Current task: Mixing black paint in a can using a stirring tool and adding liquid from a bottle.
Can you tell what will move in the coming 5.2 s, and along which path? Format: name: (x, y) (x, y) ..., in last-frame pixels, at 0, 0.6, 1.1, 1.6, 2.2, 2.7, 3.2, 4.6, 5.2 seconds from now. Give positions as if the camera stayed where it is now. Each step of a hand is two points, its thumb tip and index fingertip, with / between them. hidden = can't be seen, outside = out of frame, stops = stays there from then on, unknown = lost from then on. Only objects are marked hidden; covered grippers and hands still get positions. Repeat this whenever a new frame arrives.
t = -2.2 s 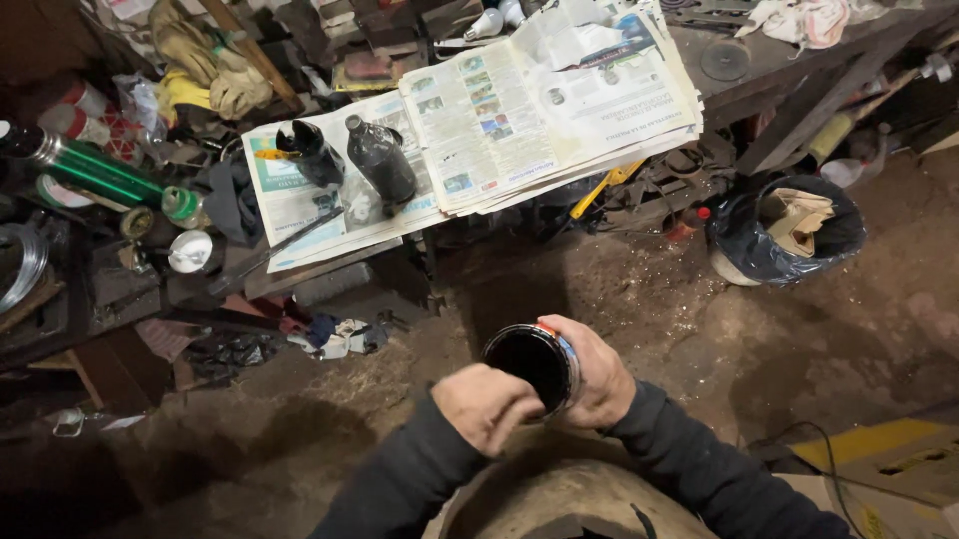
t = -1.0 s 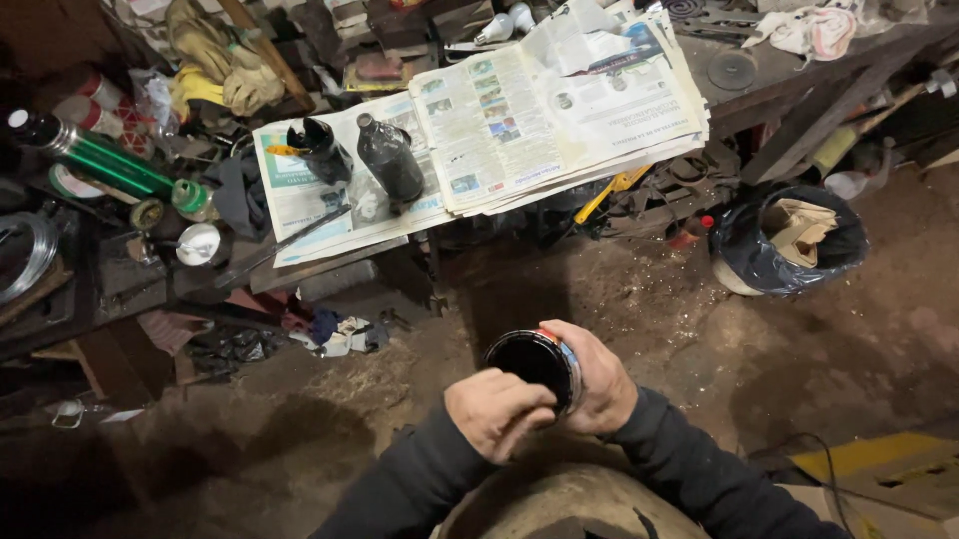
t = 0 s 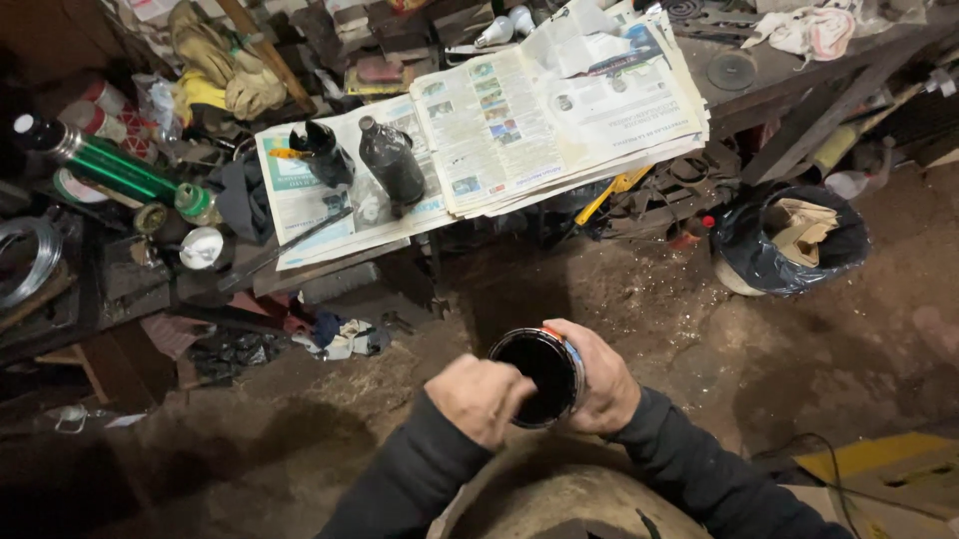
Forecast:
open can of black paint: (536, 376) (537, 373) (537, 373) (537, 372) (538, 369) (541, 368) (552, 358) (537, 372) (542, 375)
left hand: (532, 389)/(527, 381) (542, 399)/(536, 388) (535, 387)/(530, 381) (535, 387)/(528, 380) (533, 382)/(527, 377) (536, 381)/(535, 372) (533, 367)/(525, 352) (507, 383)/(502, 383) (507, 391)/(502, 384)
right hand: (549, 403)/(554, 324) (546, 400)/(556, 323) (541, 402)/(553, 321) (542, 400)/(553, 321) (544, 397)/(555, 319) (546, 400)/(556, 319) (550, 374)/(567, 304) (555, 412)/(523, 334) (559, 425)/(531, 340)

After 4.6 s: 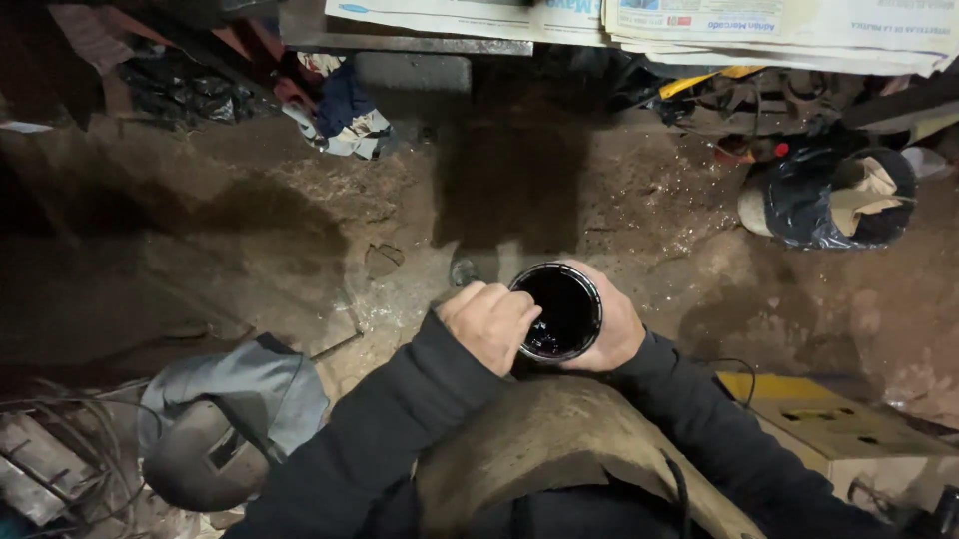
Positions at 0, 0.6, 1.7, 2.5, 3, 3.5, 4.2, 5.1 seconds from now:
open can of black paint: (554, 311) (555, 314) (556, 328) (567, 322) (571, 323) (574, 318) (567, 308) (502, 166)
thin dark stirring tool: (533, 323) (539, 330) (535, 340) (552, 340) (555, 334) (563, 336) (549, 318) (452, 176)
left hand: (536, 316)/(530, 314) (532, 324)/(530, 316) (530, 329)/(532, 324) (545, 331)/(546, 323) (542, 337)/(540, 330) (554, 349)/(553, 337) (544, 331)/(540, 317) (444, 208)/(439, 187)
right hand: (551, 354)/(561, 269) (548, 367)/(561, 276) (552, 370)/(562, 280) (561, 368)/(576, 268) (561, 354)/(584, 262) (558, 355)/(587, 255) (555, 342)/(586, 244) (511, 195)/(527, 90)

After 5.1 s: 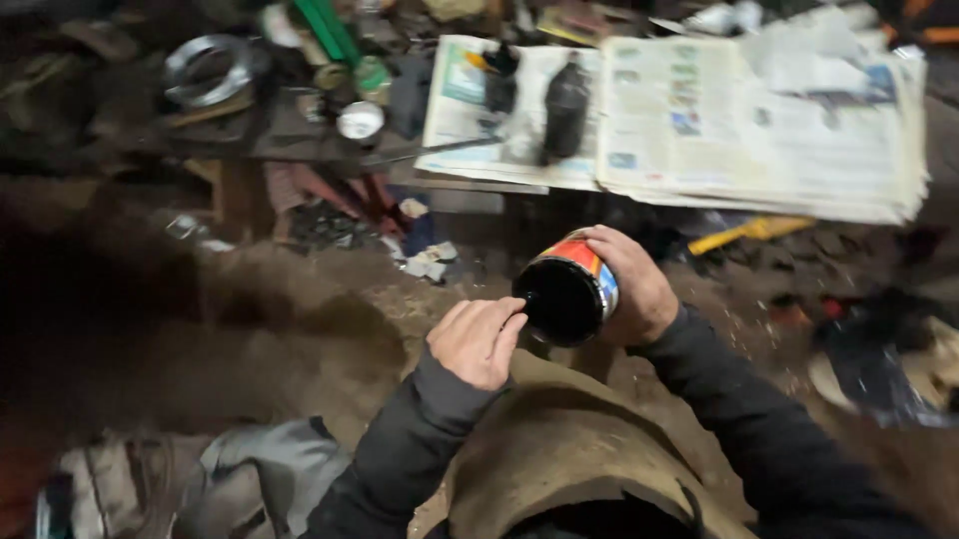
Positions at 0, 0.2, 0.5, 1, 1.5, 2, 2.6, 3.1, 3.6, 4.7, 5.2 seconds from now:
open can of black paint: (566, 292) (552, 257) (559, 190) (569, 163) (574, 178) (581, 214) (601, 208) (604, 205) (600, 220) (608, 226) (605, 227)
thin dark stirring tool: (530, 298) (519, 284) (568, 233) hidden hidden hidden hidden hidden hidden hidden hidden
left hand: (521, 321)/(519, 305) (515, 303)/(509, 285) (572, 259)/(559, 240) (558, 192)/(544, 185) (566, 193)/(556, 188) (585, 211)/(581, 200) (590, 203)/(586, 196) (604, 204)/(603, 194) (595, 215)/(595, 206) (602, 229)/(609, 216) (602, 230)/(610, 220)
right hand: (570, 313)/(592, 242) (562, 266)/(562, 202) (573, 196)/(554, 138) (577, 165)/(558, 106) (582, 190)/(570, 120) (590, 241)/(588, 165) (605, 241)/(612, 158) (615, 164)/(593, 173) (609, 255)/(617, 171) (616, 261)/(633, 178) (609, 266)/(632, 184)

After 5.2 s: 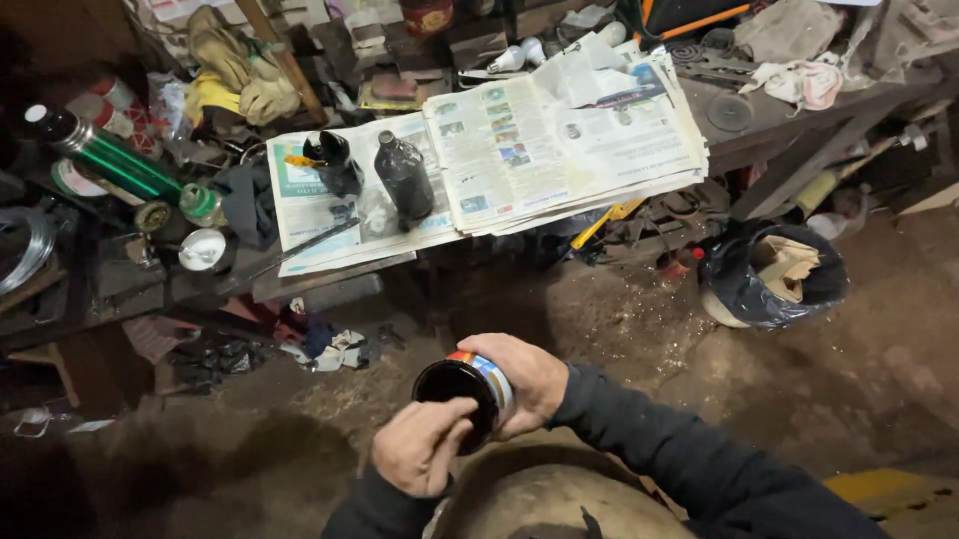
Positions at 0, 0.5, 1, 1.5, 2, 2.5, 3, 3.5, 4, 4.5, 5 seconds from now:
left hand: (456, 418)/(458, 404) (457, 426)/(455, 418) (451, 419)/(448, 410) (451, 422)/(447, 415) (448, 431)/(446, 426) (448, 429)/(445, 426) (443, 426)/(440, 420) (445, 429)/(444, 423) (440, 427)/(437, 421) (447, 431)/(444, 422) (441, 428)/(437, 417)

